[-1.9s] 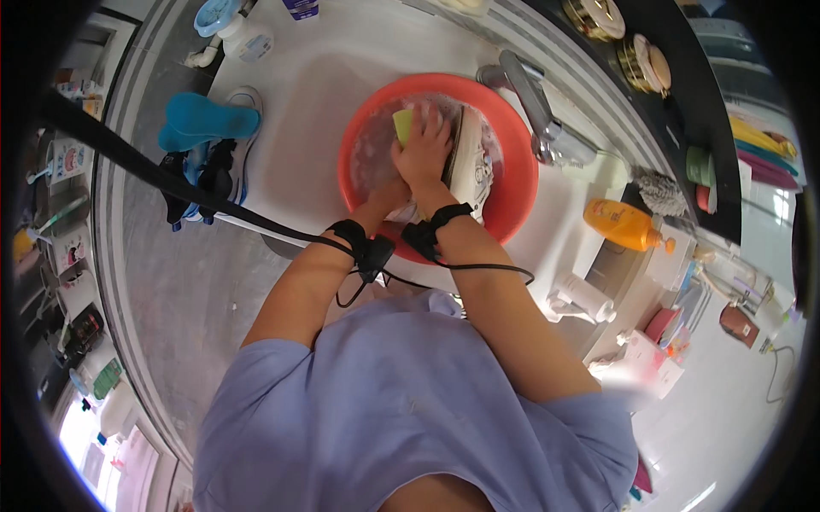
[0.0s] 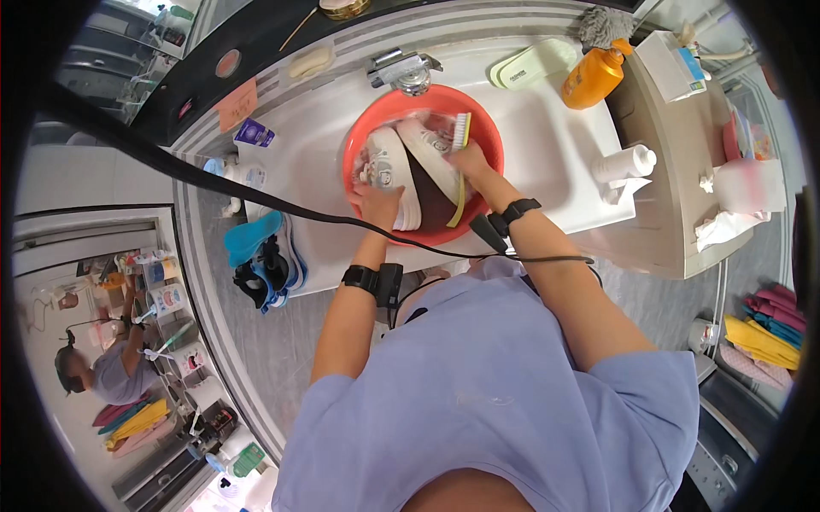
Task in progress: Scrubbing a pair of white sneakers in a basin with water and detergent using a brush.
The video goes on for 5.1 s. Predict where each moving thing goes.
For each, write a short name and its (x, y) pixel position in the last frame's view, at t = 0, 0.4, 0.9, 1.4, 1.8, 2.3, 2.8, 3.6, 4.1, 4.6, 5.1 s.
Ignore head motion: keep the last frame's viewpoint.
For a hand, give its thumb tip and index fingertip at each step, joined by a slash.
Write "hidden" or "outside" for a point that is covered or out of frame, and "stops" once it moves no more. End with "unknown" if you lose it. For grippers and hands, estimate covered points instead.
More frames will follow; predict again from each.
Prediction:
white sneaker: (392, 174) (385, 183) (341, 179) (321, 183) (330, 193) stops
white sneaker: (429, 155) (439, 151) (432, 148) (430, 156) (418, 156) (395, 167) (394, 177) (406, 179) (414, 170) (432, 170) (432, 170)
green scrub brush: (460, 166) (467, 165) (465, 161) (461, 169) (443, 171) (428, 178) (453, 162) (448, 151) (488, 150) (575, 114) (589, 102)
left hand: (404, 193)/(362, 181) (374, 169)/(375, 172) (321, 169)/(330, 167) (338, 196)/(322, 202) (334, 217)/(321, 224) (386, 172)/(404, 171) (372, 184)/(393, 177) (383, 176)/(410, 176) (388, 187)/(391, 182) (507, 101)/(506, 92) (631, 46)/(619, 52)
right hand: (442, 155)/(453, 147) (450, 145)/(454, 136) (444, 142)/(448, 132) (441, 152)/(446, 135) (427, 160)/(430, 137) (407, 168)/(406, 157) (423, 163)/(429, 144) (423, 153)/(437, 129) (480, 121)/(471, 127) (580, 87)/(567, 92) (594, 71)/(581, 79)

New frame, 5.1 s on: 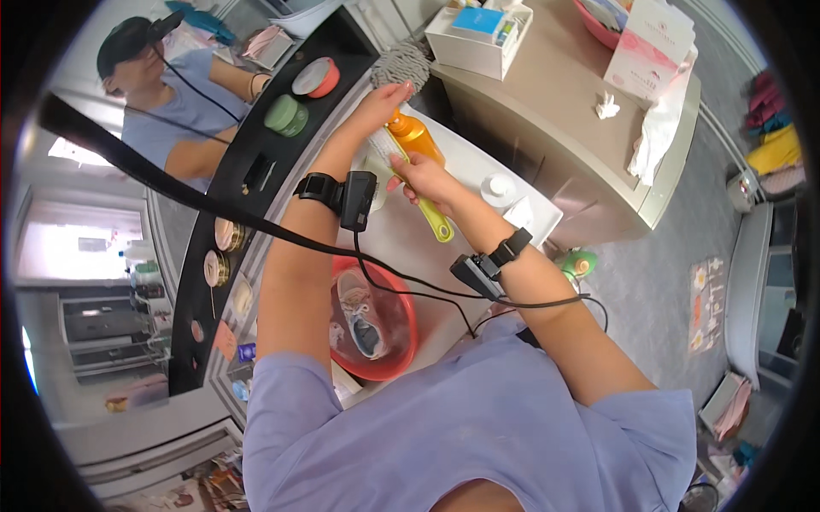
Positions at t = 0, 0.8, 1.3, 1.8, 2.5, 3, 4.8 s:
green scrub brush: (413, 184) (407, 187) (410, 186) (413, 189) (403, 248) (374, 300) (361, 294)
left hand: (407, 81)/(413, 91) (408, 94)/(412, 116) (406, 92)/(410, 108) (407, 93)/(411, 109) (331, 322)/(348, 319) (363, 311)/(362, 305) (343, 329)/(349, 308)
right hand: (390, 156)/(392, 170) (390, 158)/(385, 167) (393, 161)/(389, 169) (394, 160)/(391, 171) (382, 228)/(386, 243) (355, 284)/(363, 298) (373, 305)/(341, 291)

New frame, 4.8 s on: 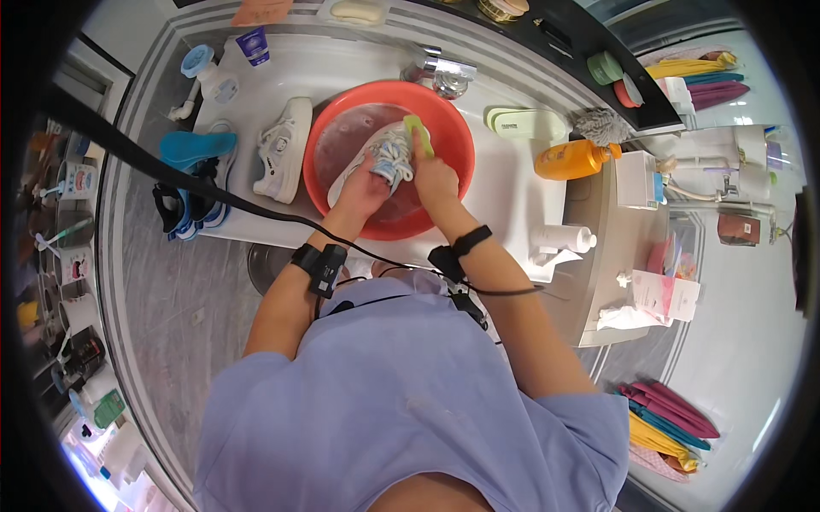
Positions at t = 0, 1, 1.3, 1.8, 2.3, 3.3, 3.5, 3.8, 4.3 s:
white sneaker: (375, 161) (371, 150) (372, 152) (346, 161) (329, 172) (321, 188) (321, 184) (327, 183) (326, 155)
green scrub brush: (424, 154) (412, 144) (407, 155) (385, 174) (398, 163) (349, 207) (359, 181) (376, 183) (389, 184)
left hand: (364, 148)/(387, 144) (353, 146)/(372, 141) (352, 147)/(372, 143) (341, 150)/(359, 150) (347, 167)/(358, 169) (311, 180)/(333, 175) (316, 180)/(336, 177) (333, 178)/(350, 183) (314, 129)/(309, 126)
right hand: (416, 170)/(416, 130) (404, 138)/(412, 115) (399, 159)/(405, 132) (381, 168)/(386, 143) (387, 151)/(392, 133) (350, 211)/(349, 178) (351, 197)/(350, 162) (369, 173)/(376, 152) (379, 193)/(373, 161)

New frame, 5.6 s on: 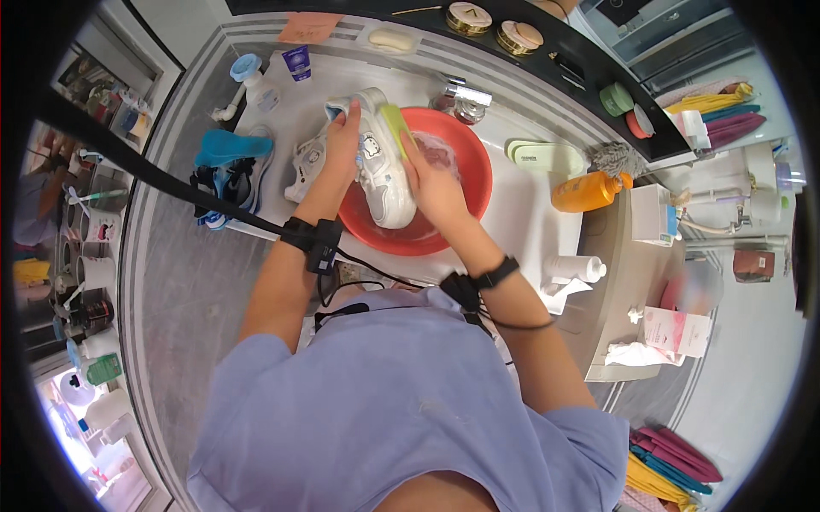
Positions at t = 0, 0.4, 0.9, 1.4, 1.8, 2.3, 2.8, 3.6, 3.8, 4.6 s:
white sneaker: (377, 159) (381, 152) (373, 158) (383, 155) (356, 145) (378, 135) (390, 141) (370, 153) (373, 162) (373, 164)
green scrub brush: (409, 151) (415, 161) (413, 176) (407, 110) (402, 196) (382, 146) (385, 133) (398, 123) (395, 111) (400, 118)
left hand: (355, 103)/(364, 111) (366, 102)/(375, 111) (352, 104)/(363, 115) (372, 101)/(380, 115) (333, 98)/(344, 105) (348, 102)/(362, 108) (357, 107)/(372, 112) (354, 93)/(360, 98) (360, 101)/(367, 107) (373, 111)/(380, 124)
right hand: (406, 167)/(407, 135) (411, 181)/(410, 147) (410, 193)/(412, 161) (395, 116)/(400, 90) (401, 209)/(398, 177) (375, 144)/(381, 113) (373, 137)/(379, 106) (386, 134)/(391, 103) (382, 118)/(387, 89) (393, 126)/(402, 100)

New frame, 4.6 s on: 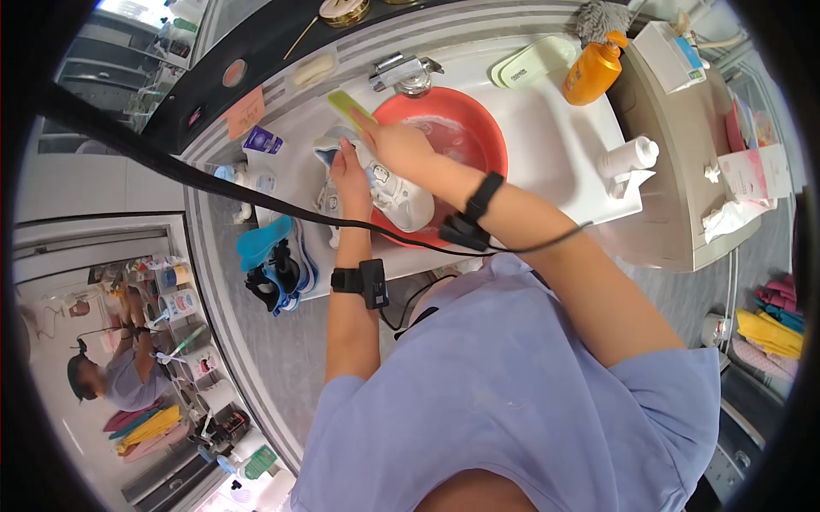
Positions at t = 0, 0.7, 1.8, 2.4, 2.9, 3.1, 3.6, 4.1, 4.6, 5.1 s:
white sneaker: (378, 180) (374, 156) (388, 172) (390, 167) (372, 217) (375, 223) (391, 222) (383, 226) (382, 231) (388, 219)
green scrub brush: (369, 128) (394, 139) (420, 161) (430, 148) (408, 215) (398, 196) (432, 247) (397, 188) (390, 181) (434, 223)
left hand: (343, 140)/(361, 142) (370, 154)/(372, 153) (361, 142)/(375, 136) (386, 147)/(398, 145) (375, 240)/(378, 232) (374, 243)/(377, 237) (385, 234)/(386, 230) (383, 235)/(380, 230) (363, 236)/(375, 234) (355, 208)/(371, 198)
right hand: (368, 141)/(359, 112) (378, 133)/(370, 108) (430, 181)/(406, 153) (422, 147)/(411, 124) (397, 213)/(383, 195) (384, 188)/(380, 172) (424, 245)/(413, 223) (389, 198)/(380, 176) (380, 182)/(372, 164) (429, 226)/(412, 201)

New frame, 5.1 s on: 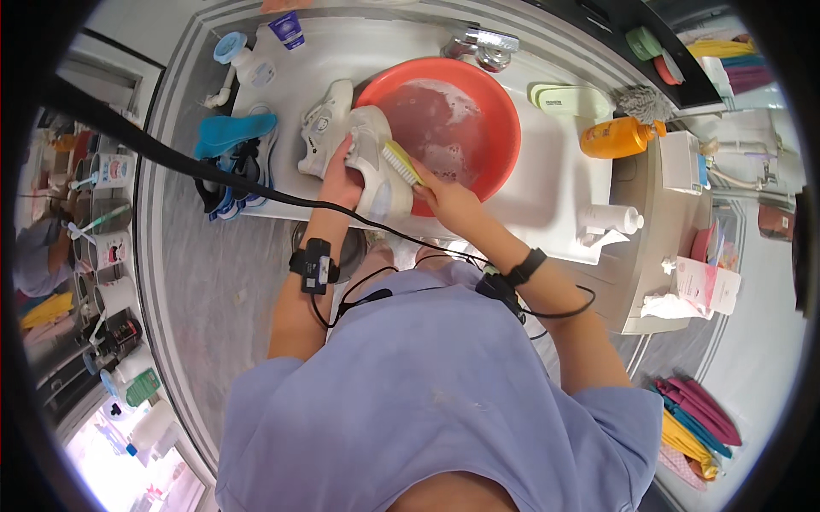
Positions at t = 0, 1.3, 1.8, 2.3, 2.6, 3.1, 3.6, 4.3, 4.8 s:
white sneaker: (377, 164) (396, 151) (387, 147) (391, 130) (374, 116) (395, 148) (377, 128) (376, 132) (362, 150)
green scrub brush: (427, 188) (419, 80) (433, 117) (407, 114) (390, 137) (426, 82) (410, 145) (412, 136) (435, 136)
left hand: (351, 137)/(368, 136) (397, 113)/(410, 124) (376, 107)/(387, 111) (368, 75)/(392, 80) (343, 78)/(370, 80) (379, 85)/(401, 91) (343, 84)/(371, 86) (353, 88)/(383, 96) (381, 147)/(373, 143)
right hand: (421, 189)/(415, 158) (417, 73)/(427, 54) (433, 125)/(438, 87) (400, 113)/(411, 84) (384, 142)/(392, 109) (420, 82)/(434, 60) (402, 153)/(412, 120) (411, 150)/(417, 114) (422, 122)/(432, 107)

